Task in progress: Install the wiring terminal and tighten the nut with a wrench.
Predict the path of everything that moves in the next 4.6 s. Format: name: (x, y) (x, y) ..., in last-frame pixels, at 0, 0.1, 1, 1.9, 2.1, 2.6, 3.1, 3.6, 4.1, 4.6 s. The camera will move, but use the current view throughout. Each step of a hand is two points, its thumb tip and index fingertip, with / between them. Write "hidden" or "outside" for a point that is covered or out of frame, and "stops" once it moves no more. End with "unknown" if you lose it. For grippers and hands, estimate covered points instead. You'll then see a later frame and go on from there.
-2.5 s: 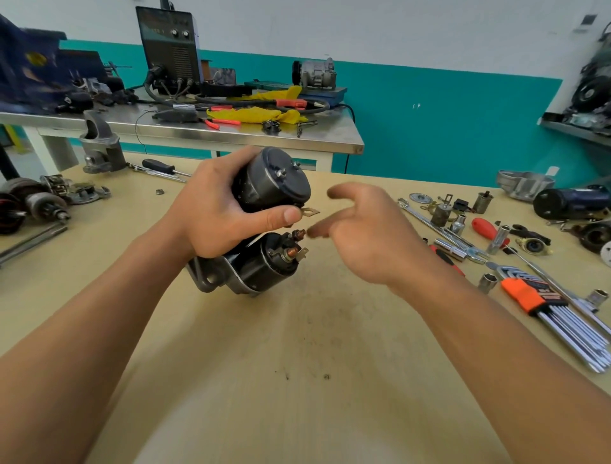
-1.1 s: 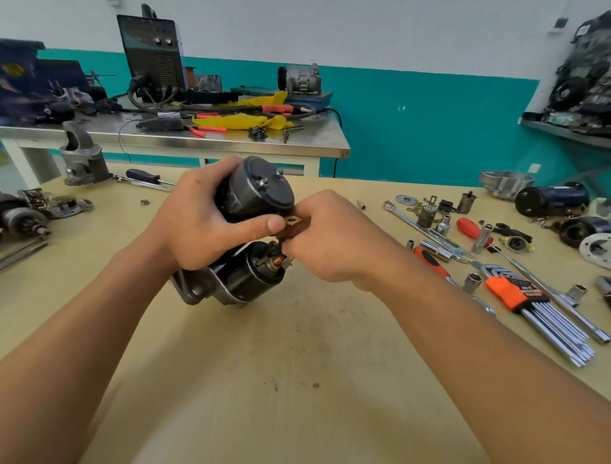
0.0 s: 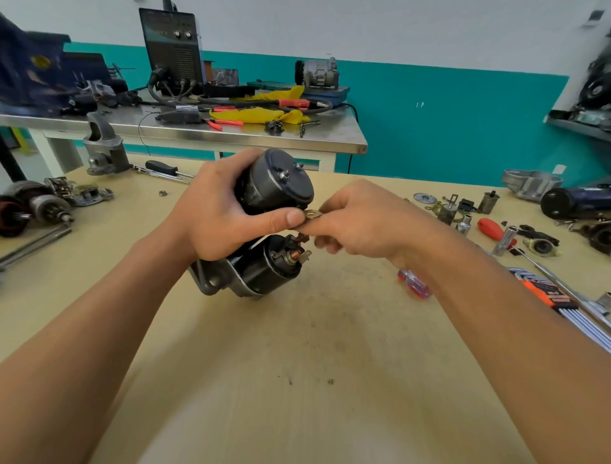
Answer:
right hand: (292, 228)/(300, 238) (293, 233)/(298, 246) (307, 236)/(294, 224) (306, 235)/(295, 222) (300, 232)/(299, 230) (333, 245)/(294, 225) (330, 241)/(305, 239) (335, 252)/(306, 246) (323, 259)/(293, 228) (310, 238)/(293, 233)

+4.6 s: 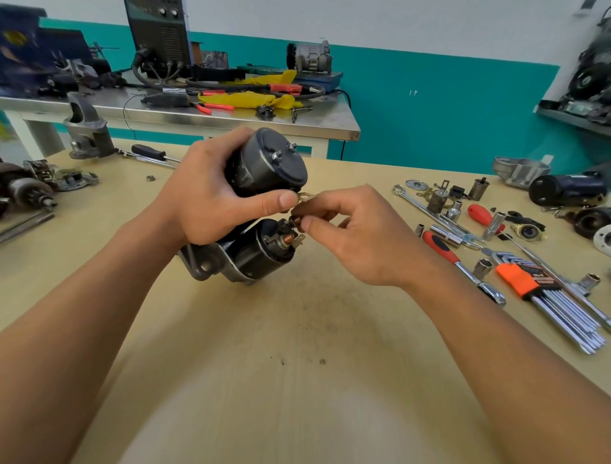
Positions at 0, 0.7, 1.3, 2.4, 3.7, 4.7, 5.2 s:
small hex nut: (296, 221) (298, 216) hidden (297, 219) (297, 217) (295, 217) (338, 223)
right hand: (303, 220)/(285, 216) (292, 221)/(292, 221) (286, 210)/(293, 228) (312, 201)/(310, 167) (300, 221)/(284, 213) (301, 219)/(285, 209) (340, 224)/(329, 214)

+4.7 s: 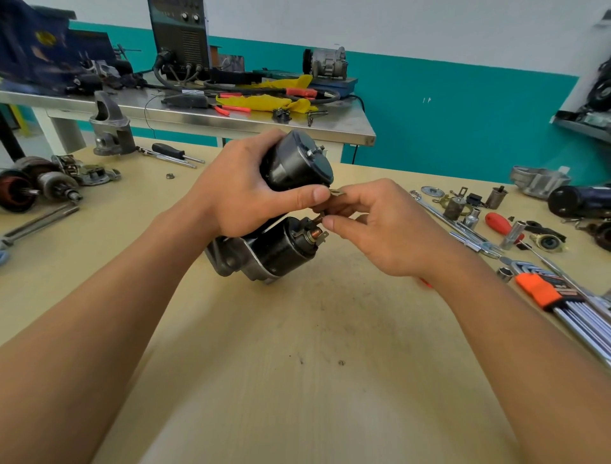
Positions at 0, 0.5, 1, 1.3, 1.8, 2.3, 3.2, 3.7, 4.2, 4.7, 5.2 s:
black starter motor: (270, 209) (272, 207) (298, 206) (316, 224) (333, 236) (337, 237) (336, 222) stops
small hex nut: (323, 216) (361, 225) (338, 248) hidden hidden hidden hidden hidden hidden hidden hidden
red-handled ratchet wrench: (477, 271) (477, 271) (477, 271) (477, 271) (477, 271) (475, 222) (544, 226) (572, 229) (589, 228) (609, 223) (575, 227)
screwdriver bit socket: (505, 313) (505, 313) (505, 313) (505, 313) (505, 313) (482, 265) (494, 218) (480, 237) (470, 252) (461, 264) (461, 264)
chrome hex socket: (504, 275) (504, 275) (504, 275) (504, 275) (504, 275) (504, 275) (504, 275) (504, 275) (506, 277) (528, 189) (515, 185)
left hand: (325, 186)/(310, 152) (327, 187)/(312, 152) (340, 190)/(319, 153) (375, 204)/(333, 196) (389, 239)/(353, 225) (388, 247)/(354, 226) (485, 220)/(481, 245) (461, 263)/(452, 258) (503, 285)/(493, 258) (511, 203)/(508, 189) (499, 203)/(480, 192)
right hand: (322, 219)/(307, 209) (358, 227)/(347, 217) (500, 229)/(491, 227) (502, 251)/(498, 255) (479, 298)/(494, 304) (467, 250)/(463, 260) (499, 215)/(500, 196) (539, 212)/(537, 200) (554, 215)/(554, 197) (566, 193)/(575, 181) (527, 189)/(550, 170)

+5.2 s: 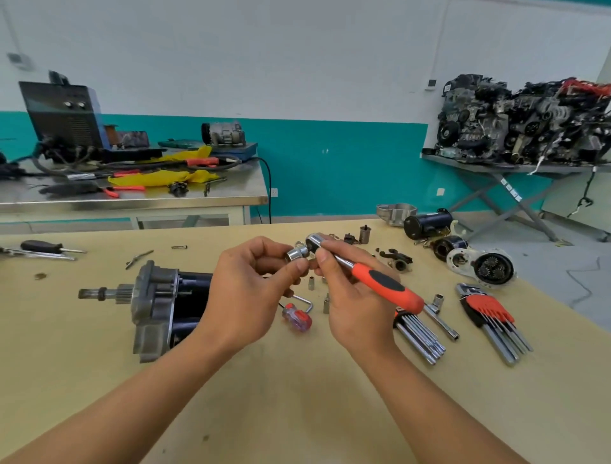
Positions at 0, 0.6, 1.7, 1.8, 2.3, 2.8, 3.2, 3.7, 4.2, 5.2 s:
black starter motor: (174, 306) (174, 306) (157, 321) (156, 322) (162, 319) stops
red-handled ratchet wrench: (357, 270) (293, 279) (257, 344) (253, 350) (251, 370) (243, 304) (248, 368) (245, 309) (236, 281) (243, 316)
chrome hex socket: (297, 253) hidden (214, 338) (212, 338) (213, 338) (210, 338) (206, 340) (206, 335) (210, 335) (203, 338)
left hand: (305, 262)/(296, 254) (250, 263)/(250, 267) (209, 315)/(184, 275) (213, 342)/(183, 276) (222, 350)/(177, 280) (219, 342)/(174, 284) (218, 342)/(173, 282) (218, 338)/(168, 282) (223, 344)/(170, 285) (218, 343)/(176, 284)
right hand: (321, 249)/(320, 237) (250, 279)/(244, 264) (230, 343)/(227, 336) (227, 346)/(228, 340) (230, 353)/(231, 349) (211, 319)/(210, 311) (209, 399)/(220, 347) (220, 313)/(241, 332) (217, 289)/(223, 303) (211, 313)/(230, 339)

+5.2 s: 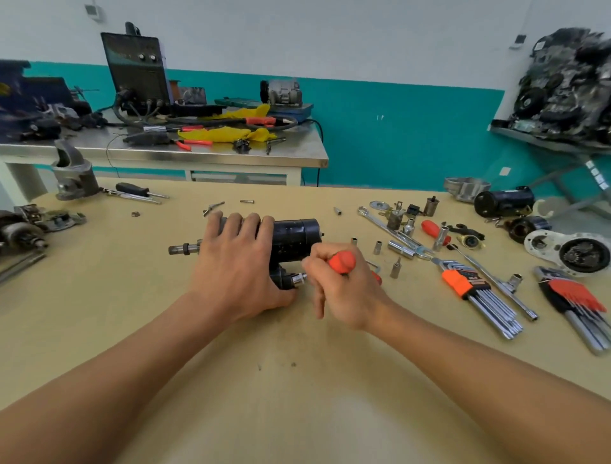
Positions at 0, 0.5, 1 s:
black starter motor: (260, 255) (264, 253) (272, 256)
red-handled ratchet wrench: (331, 265) (437, 310) (441, 310)
chrome hex socket: (298, 279) (401, 298) (405, 285)
left hand: (300, 288)/(262, 231) (305, 289)/(275, 221) (314, 269)/(302, 219)
right hand: (304, 259)/(320, 284) (407, 299)/(427, 321) (451, 322)/(402, 301)

